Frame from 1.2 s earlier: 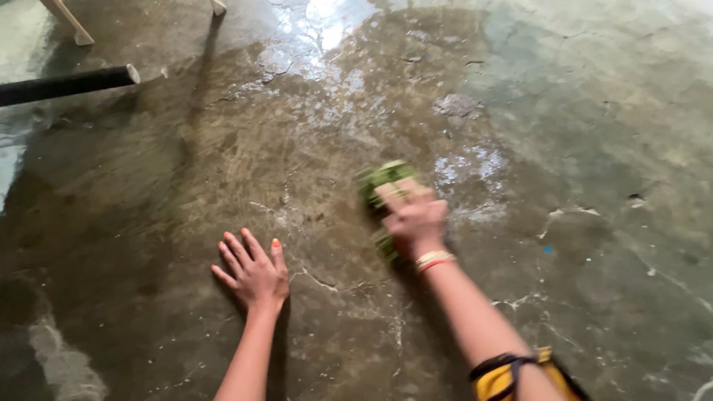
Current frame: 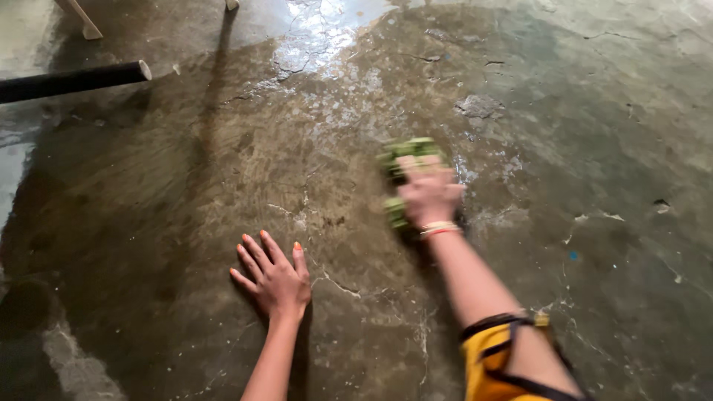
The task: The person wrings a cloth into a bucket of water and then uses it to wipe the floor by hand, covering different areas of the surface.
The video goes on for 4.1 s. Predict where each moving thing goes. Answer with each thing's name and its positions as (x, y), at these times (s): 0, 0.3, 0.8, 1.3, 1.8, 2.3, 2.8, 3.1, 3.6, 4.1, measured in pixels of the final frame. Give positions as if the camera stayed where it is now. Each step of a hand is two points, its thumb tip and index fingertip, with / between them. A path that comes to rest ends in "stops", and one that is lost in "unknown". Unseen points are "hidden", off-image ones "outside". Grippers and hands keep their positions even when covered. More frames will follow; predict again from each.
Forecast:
green cleaning cloth: (414, 178) (593, 204) (355, 206) (530, 188) (384, 163) (425, 176) (621, 196) (400, 160) (434, 147) (555, 133)
right hand: (406, 185)/(406, 159) (574, 189)/(608, 180) (349, 227)/(343, 196) (520, 176)/(546, 165) (376, 187)/(366, 159) (430, 186)/(412, 155) (601, 185)/(633, 172) (388, 183)/(376, 157) (421, 158)/(422, 132) (531, 146)/(548, 128)

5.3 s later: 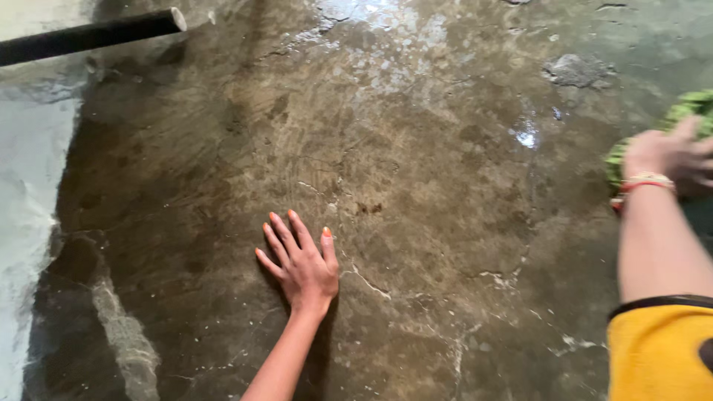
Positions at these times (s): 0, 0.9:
green cleaning cloth: (671, 139) (548, 147)
right hand: (665, 139)/(697, 124) (525, 161)/(534, 132)

